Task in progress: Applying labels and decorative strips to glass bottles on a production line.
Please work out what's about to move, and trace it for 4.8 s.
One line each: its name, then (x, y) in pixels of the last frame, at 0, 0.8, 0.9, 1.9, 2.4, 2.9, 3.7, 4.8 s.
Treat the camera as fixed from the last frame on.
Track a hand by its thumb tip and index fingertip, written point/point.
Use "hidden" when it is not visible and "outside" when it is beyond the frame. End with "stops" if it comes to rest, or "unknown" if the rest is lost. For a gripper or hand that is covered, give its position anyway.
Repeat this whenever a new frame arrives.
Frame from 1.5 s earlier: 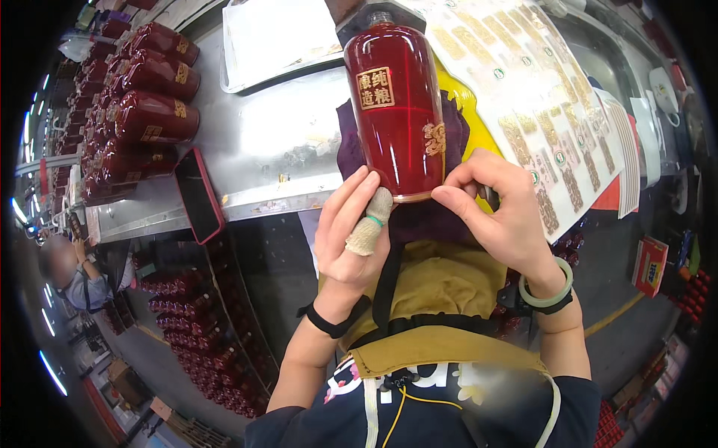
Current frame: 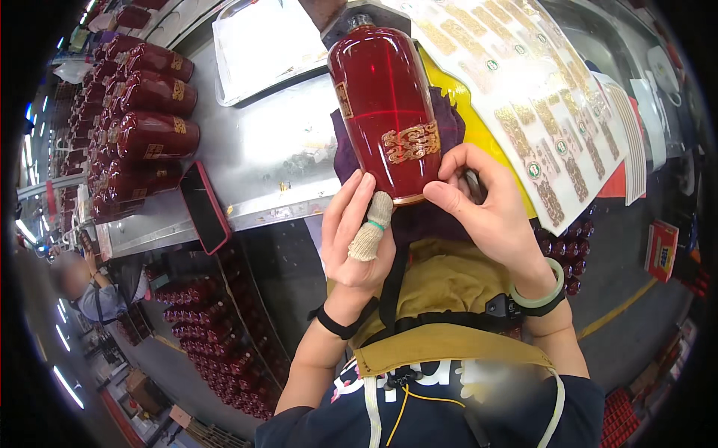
red glass bottle with gold labels: (385, 110) (383, 110) (382, 111) (380, 109) (376, 108) (376, 112) (380, 112) (557, 320)
dark flat scraper card: (472, 185) (476, 182) (478, 182) (452, 199) (441, 209) (451, 197) (497, 178) hidden
left hand: (383, 197)/(369, 179) (395, 204)/(375, 185) (397, 205)/(375, 185) (384, 188)/(366, 142) (392, 185)/(415, 147) (381, 190)/(358, 150) (356, 64)/(361, 62) (481, 93)/(486, 45)
right hand: (422, 195)/(440, 184) (430, 181)/(437, 179) (432, 179)/(438, 177) (451, 183)/(450, 174) (441, 190)/(439, 181) (457, 178)/(458, 166) (509, 157)/(499, 142) (561, 325)/(559, 327)

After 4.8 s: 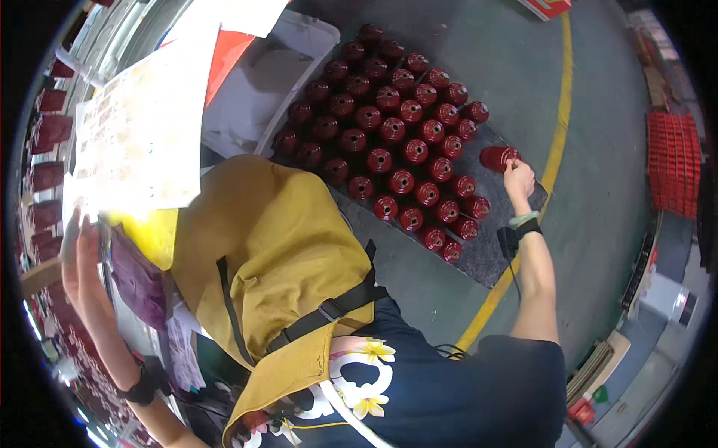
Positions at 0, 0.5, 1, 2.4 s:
red glass bottle with gold labels: hidden hidden (147, 415) (118, 341)
left hand: (80, 244)/(74, 215) (100, 352)/(91, 345) (158, 420)/(167, 429) (118, 365)/(111, 318)
right hand: (507, 159)/(510, 161) (462, 151)/(463, 162) (474, 94)/(474, 94) (147, 341)/(100, 307)

